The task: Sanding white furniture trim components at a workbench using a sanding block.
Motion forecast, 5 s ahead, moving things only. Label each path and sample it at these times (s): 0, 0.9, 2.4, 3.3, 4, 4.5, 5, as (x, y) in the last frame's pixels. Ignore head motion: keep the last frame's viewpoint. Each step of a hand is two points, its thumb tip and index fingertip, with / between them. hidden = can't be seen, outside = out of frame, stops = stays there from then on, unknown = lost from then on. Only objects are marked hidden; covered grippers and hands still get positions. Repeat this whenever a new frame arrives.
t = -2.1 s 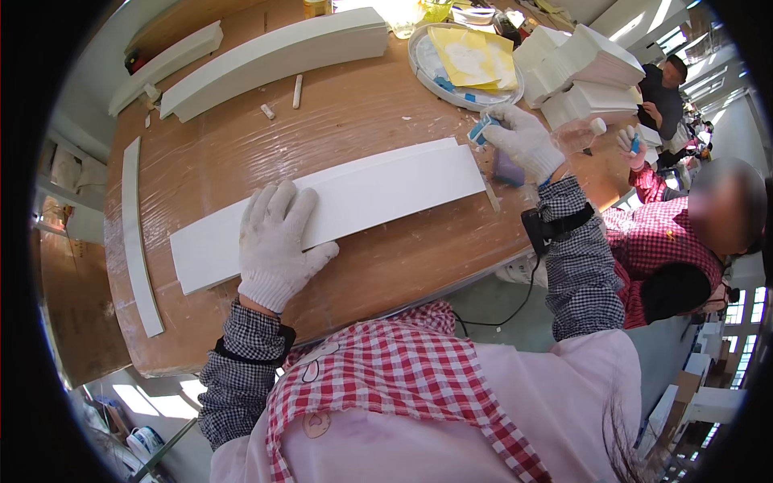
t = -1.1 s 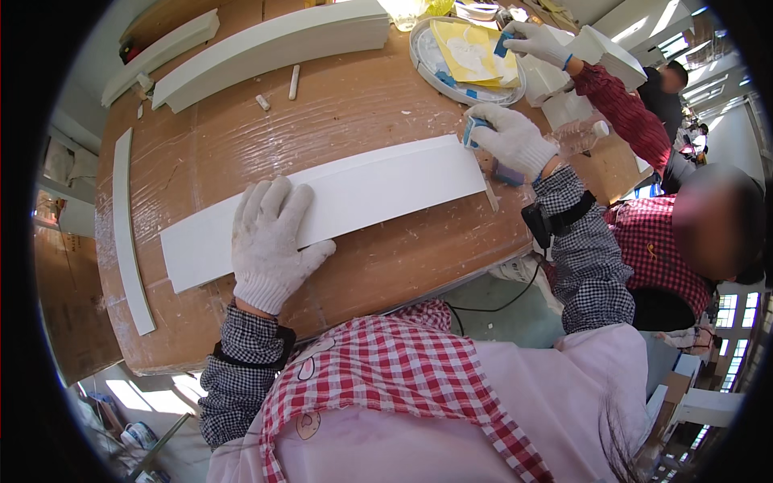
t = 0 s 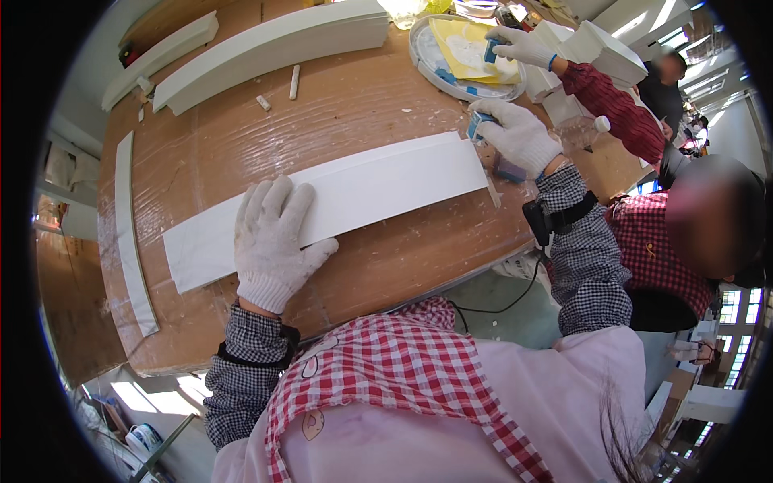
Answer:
small blue and white block: (479, 126) (494, 162) (373, 224) (348, 147) (339, 161) (315, 161) (319, 158)
white curved trim strip: (341, 198) (341, 198) (281, 222) (89, 266) (116, 208) (122, 199) (126, 203)
left hand: (323, 245)/(303, 192) (324, 247)/(304, 194) (269, 253)/(245, 196) (127, 299)/(99, 299) (148, 260)/(118, 261) (144, 256)/(124, 249) (194, 223)/(164, 200)
right hand: (482, 124)/(476, 108) (500, 168)/(494, 152) (390, 233)/(367, 207) (356, 150)/(344, 130) (346, 164)/(336, 142) (322, 168)/(310, 151) (323, 163)/(314, 147)

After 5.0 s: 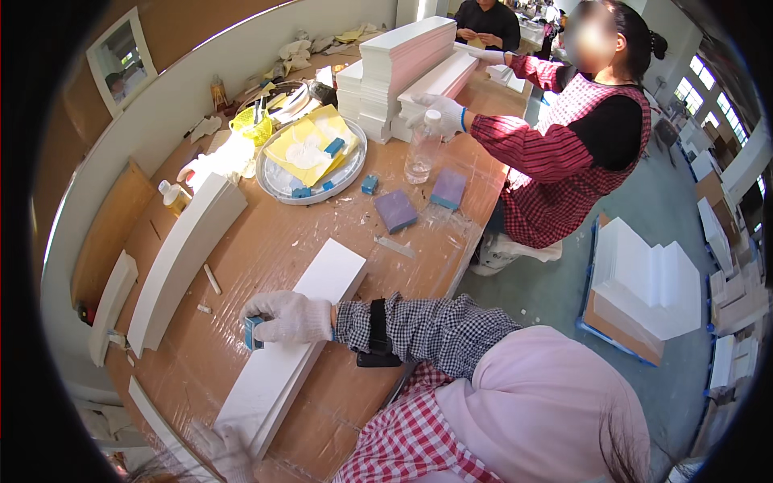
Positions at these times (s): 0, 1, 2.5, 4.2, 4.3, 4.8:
small blue and white block: (254, 332) (248, 331) (236, 330) (269, 313) (271, 310) (277, 310)
purple sanding block: (395, 210) (395, 210) (395, 210) (381, 205) (381, 205) (333, 264)
left hand: (221, 423)/(191, 419) (292, 376)/(243, 352) (298, 363)/(248, 339) (287, 319)/(276, 306) (289, 319)/(279, 305) (289, 320)/(284, 313)
right hand: (257, 335)/(246, 327) (253, 333)/(242, 321) (246, 319)/(233, 314) (378, 219)/(393, 181) (378, 220)/(392, 182) (345, 291)/(329, 245)

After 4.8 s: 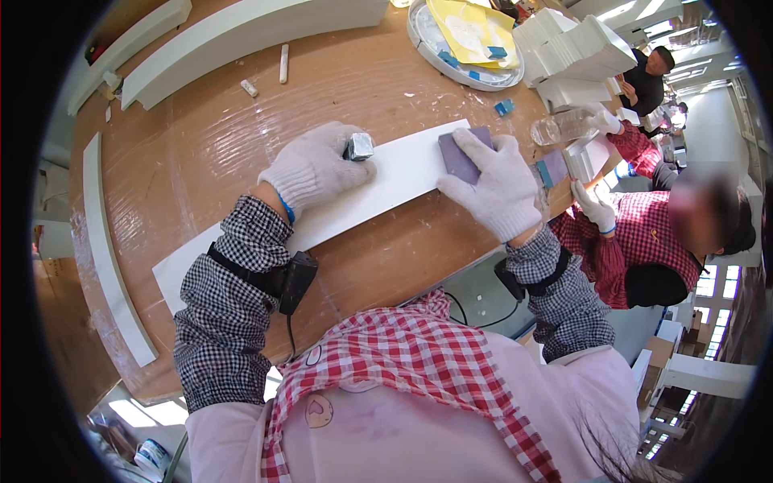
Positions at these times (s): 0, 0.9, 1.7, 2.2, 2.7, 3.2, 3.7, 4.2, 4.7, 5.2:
small blue and white block: (359, 146) (350, 144) (347, 138) (301, 103) (219, 192) (179, 319) (193, 320) (193, 316) (195, 312) (214, 311)
purple sanding block: (465, 153) (464, 169) (510, 153) (508, 128) (301, 214) (443, 156) (212, 247) (239, 247) (218, 289) (221, 270)
left hand: (370, 167)/(360, 154) (362, 164)/(350, 156) (358, 160)/(345, 153) (333, 112)/(328, 115) (259, 181)/(252, 169) (193, 300)/(176, 290) (202, 299)/(178, 291) (202, 297)/(180, 282) (205, 293)/(179, 281) (219, 293)/(192, 285)
right hand: (446, 183)/(465, 132) (448, 192)/(456, 146) (483, 175)/(501, 136) (484, 143)/(503, 111) (320, 240)/(306, 196) (439, 175)/(449, 130) (238, 260)/(221, 211) (263, 258)/(247, 208) (248, 299)/(225, 257) (262, 268)/(228, 242)

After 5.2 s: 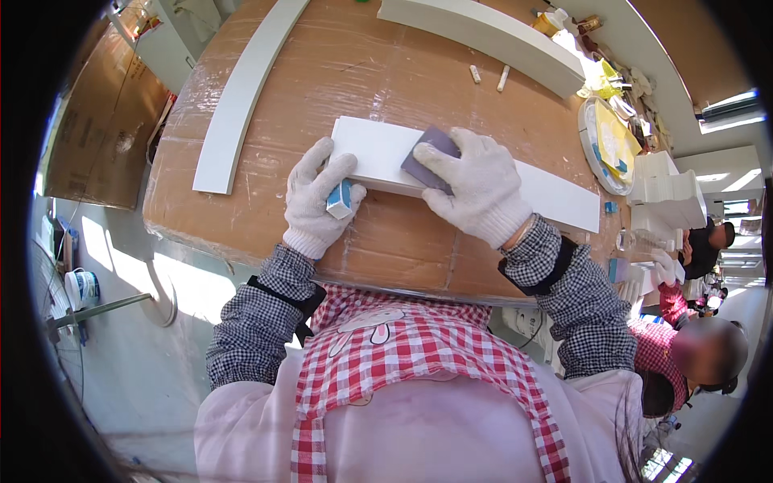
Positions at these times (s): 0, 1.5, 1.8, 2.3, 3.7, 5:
small blue and white block: (341, 199) (308, 188) (308, 186) (305, 181) (271, 216) (299, 177)
purple sanding block: (432, 161) (463, 143) (337, 151) (358, 169) (603, 244) (603, 244)
left hand: (355, 190)/(348, 161) (334, 177)/(323, 155) (338, 174)/(328, 158) (333, 178)/(323, 156) (277, 218)/(242, 189) (303, 181)/(291, 155)
right hand: (440, 191)/(433, 152) (468, 170)/(478, 134) (355, 174)/(347, 135) (363, 204)/(343, 162) (438, 196)/(444, 137) (439, 196)/(446, 143)

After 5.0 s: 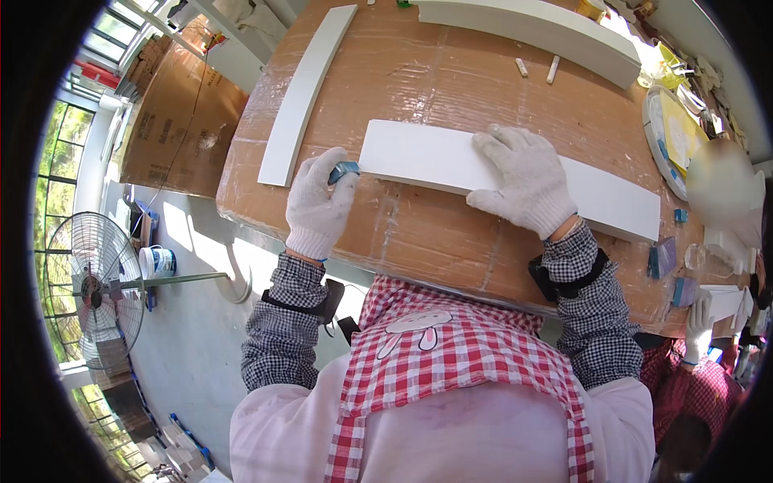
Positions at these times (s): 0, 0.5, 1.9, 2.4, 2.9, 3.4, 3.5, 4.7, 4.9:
small blue and white block: (343, 171) (331, 163) (321, 174) (330, 180) (346, 171) (347, 166) (336, 160) (337, 169) (338, 171)
left hand: (347, 175)/(336, 153) (340, 168)/(329, 145) (309, 174)/(319, 162) (318, 184)/(325, 164) (338, 180)/(330, 153) (342, 176)/(336, 149) (336, 172)/(329, 145) (340, 174)/(329, 159) (342, 178)/(330, 161)

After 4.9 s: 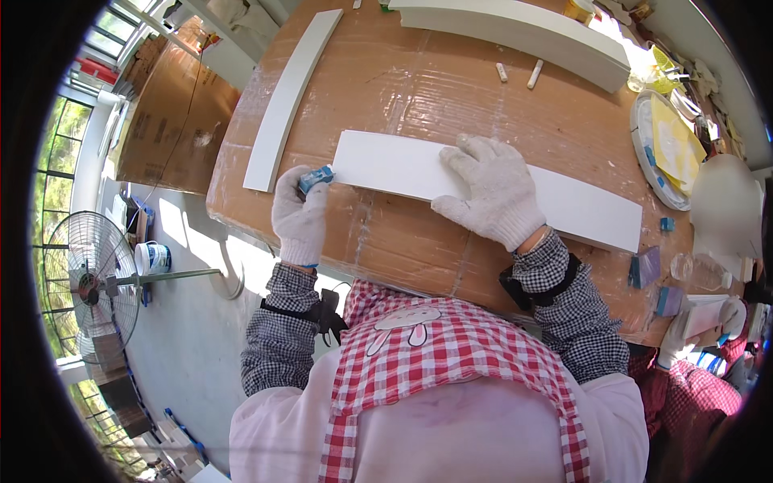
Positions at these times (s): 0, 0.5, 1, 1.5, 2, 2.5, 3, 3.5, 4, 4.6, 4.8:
small blue and white block: (315, 179) (313, 201) (304, 181) (411, 204) (536, 176) (687, 213) (669, 257) (651, 244) (669, 252) (681, 242) (600, 182)
white curved trim strip: (443, 176) (443, 176) (443, 176) (443, 176) (443, 176) (443, 176) (538, 196) (534, 197) (538, 198) (532, 203) (517, 202)
left hand: (319, 185)/(309, 169) (316, 203)/(305, 190) (312, 188)/(299, 169) (410, 215)/(386, 134) (480, 218)/(501, 140) (460, 212)/(473, 135) (461, 212)/(469, 137) (448, 207)/(468, 138) (450, 206)/(475, 137) (455, 213)/(459, 185) (468, 226)/(474, 195)
right hand: (442, 198)/(455, 153) (442, 198)/(454, 154) (441, 199)/(452, 153) (444, 231)/(456, 165) (566, 177)/(543, 165) (698, 222)/(686, 209) (681, 238)/(671, 229) (651, 216)/(645, 213) (677, 219)/(671, 222) (687, 251)/(687, 236) (613, 203)/(593, 183)

